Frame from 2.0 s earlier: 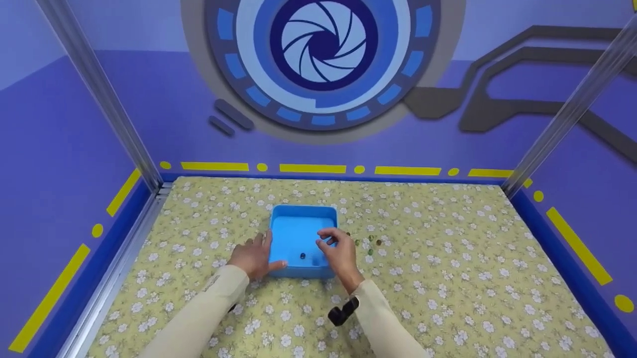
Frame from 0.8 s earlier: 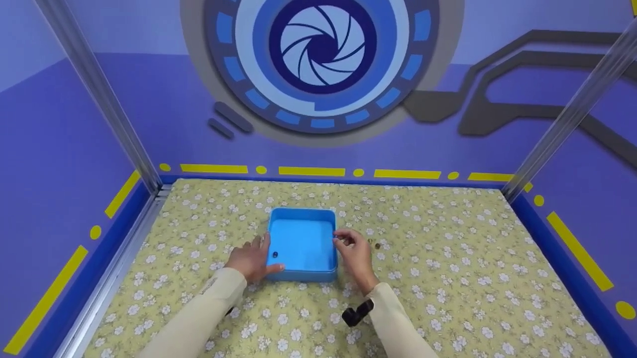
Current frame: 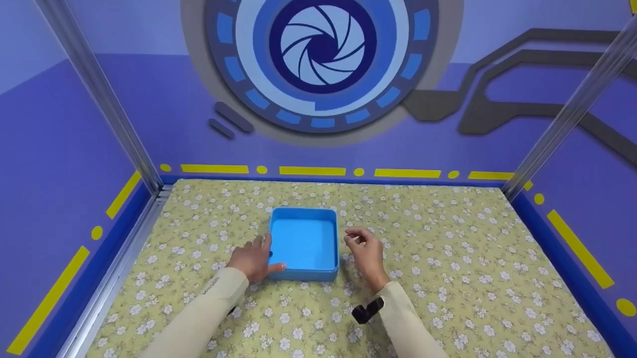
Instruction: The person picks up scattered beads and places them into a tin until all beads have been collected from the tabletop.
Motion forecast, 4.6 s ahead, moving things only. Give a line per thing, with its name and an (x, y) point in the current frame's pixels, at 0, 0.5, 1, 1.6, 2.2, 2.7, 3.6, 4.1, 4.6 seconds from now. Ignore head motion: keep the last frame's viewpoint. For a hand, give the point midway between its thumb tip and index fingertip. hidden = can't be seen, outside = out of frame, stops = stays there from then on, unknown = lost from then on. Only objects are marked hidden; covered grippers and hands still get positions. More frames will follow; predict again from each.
right hand: (349, 237) (353, 239) (359, 240) (359, 241) (361, 243) (360, 242) stops

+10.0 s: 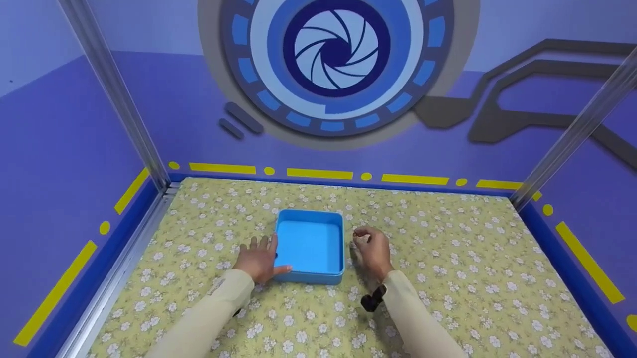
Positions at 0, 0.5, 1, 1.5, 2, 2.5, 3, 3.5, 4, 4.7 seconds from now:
dark bead: (354, 235) (353, 234) (352, 234) (352, 234) (351, 235) (350, 235) (347, 236) (343, 238) (341, 239) (336, 239)
right hand: (358, 238) (356, 237) (355, 237) (355, 238) (353, 238) (352, 239) (349, 239) (346, 240) (344, 241) (339, 242)

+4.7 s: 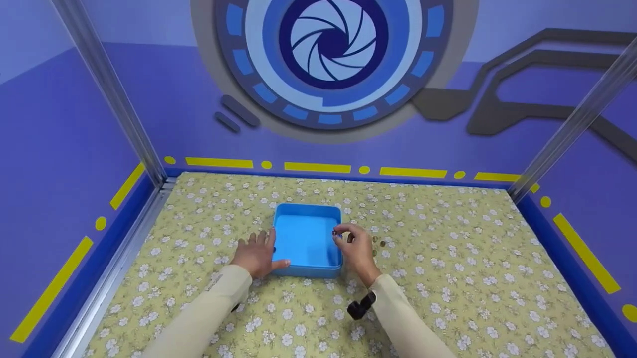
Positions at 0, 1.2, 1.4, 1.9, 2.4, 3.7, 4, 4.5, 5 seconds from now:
dark bead: (334, 233) (328, 233) (327, 233) (322, 239) (276, 240) stops

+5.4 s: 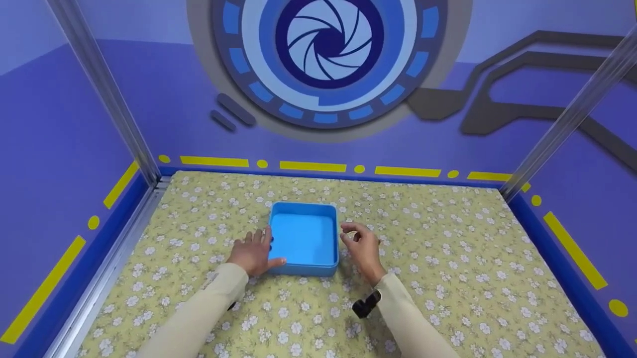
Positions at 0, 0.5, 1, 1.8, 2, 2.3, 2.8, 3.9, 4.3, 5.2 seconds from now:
right hand: (344, 233) (347, 234) (353, 234) (359, 235) (360, 235) (363, 235) (368, 235) (381, 236) stops

